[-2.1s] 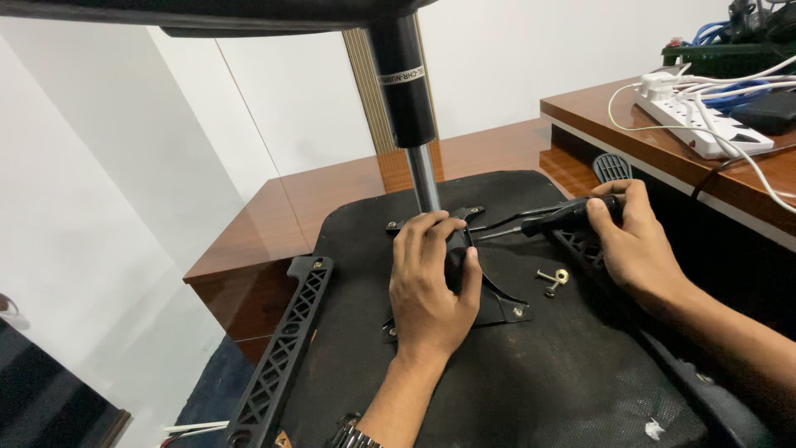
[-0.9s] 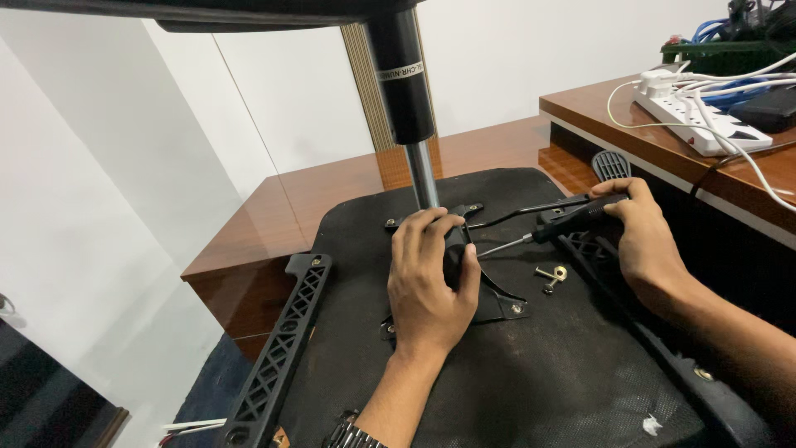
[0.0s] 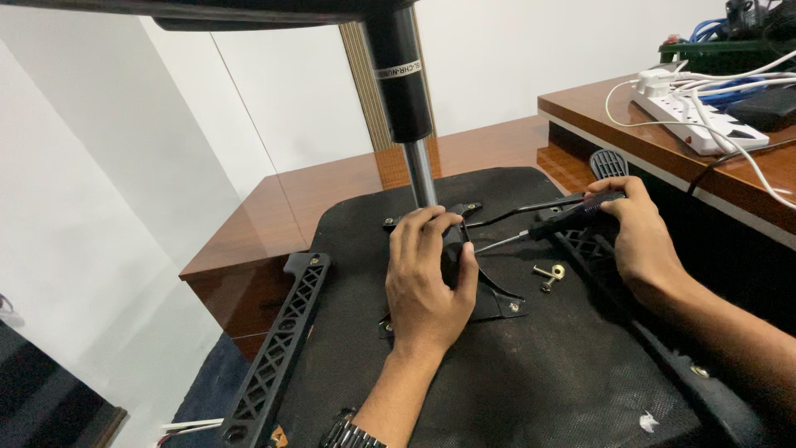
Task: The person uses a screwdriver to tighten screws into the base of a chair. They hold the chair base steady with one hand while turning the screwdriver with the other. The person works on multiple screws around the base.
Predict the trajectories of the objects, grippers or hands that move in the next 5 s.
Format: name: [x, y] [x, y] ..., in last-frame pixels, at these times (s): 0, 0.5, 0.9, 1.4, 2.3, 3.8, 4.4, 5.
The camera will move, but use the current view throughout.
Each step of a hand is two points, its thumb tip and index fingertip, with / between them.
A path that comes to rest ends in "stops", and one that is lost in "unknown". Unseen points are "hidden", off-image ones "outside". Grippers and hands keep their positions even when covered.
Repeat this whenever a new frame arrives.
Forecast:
left hand: [470, 248]/[454, 220] [468, 246]/[455, 219] [468, 246]/[453, 221] [469, 246]/[455, 222] [472, 242]/[428, 213] [477, 240]/[430, 219] stops
right hand: [606, 195]/[595, 188] [602, 200]/[592, 184] [604, 202]/[592, 191] [597, 199]/[602, 190] [593, 201]/[594, 211] [611, 197]/[601, 182] [606, 192]/[607, 186] [607, 194]/[600, 208]

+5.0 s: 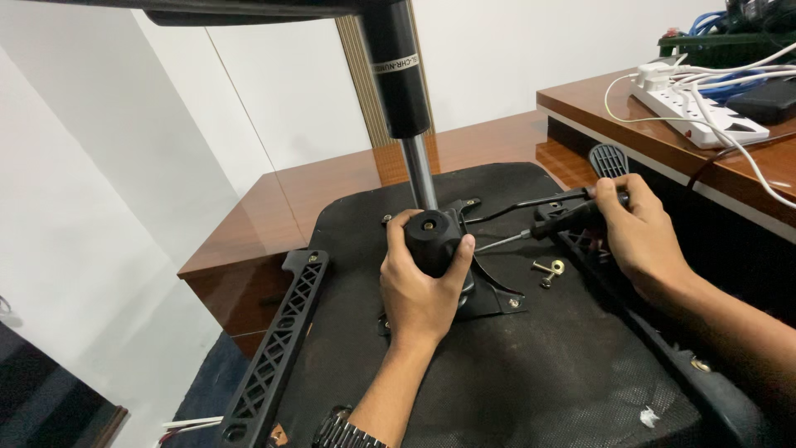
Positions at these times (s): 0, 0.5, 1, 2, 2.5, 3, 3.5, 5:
right hand: [605, 188]/[597, 203] [612, 198]/[595, 192] [599, 193]/[593, 174] [593, 195]/[593, 205] [596, 194]/[588, 184] [594, 197]/[592, 181] [593, 201]/[601, 201] [606, 185]/[606, 201]

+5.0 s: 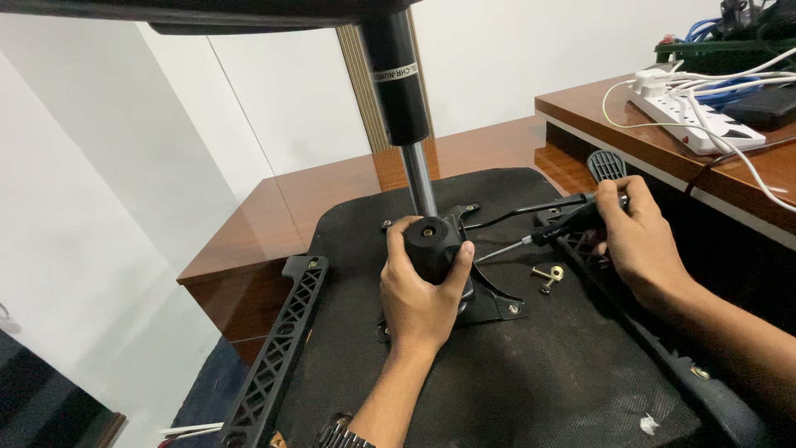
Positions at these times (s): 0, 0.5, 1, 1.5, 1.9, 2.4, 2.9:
right hand: [605, 190]/[605, 207] [602, 190]/[601, 208] [607, 192]/[604, 201] [609, 195]/[592, 182] [611, 197]/[592, 184] [599, 198]/[602, 187] [593, 200]/[597, 202]

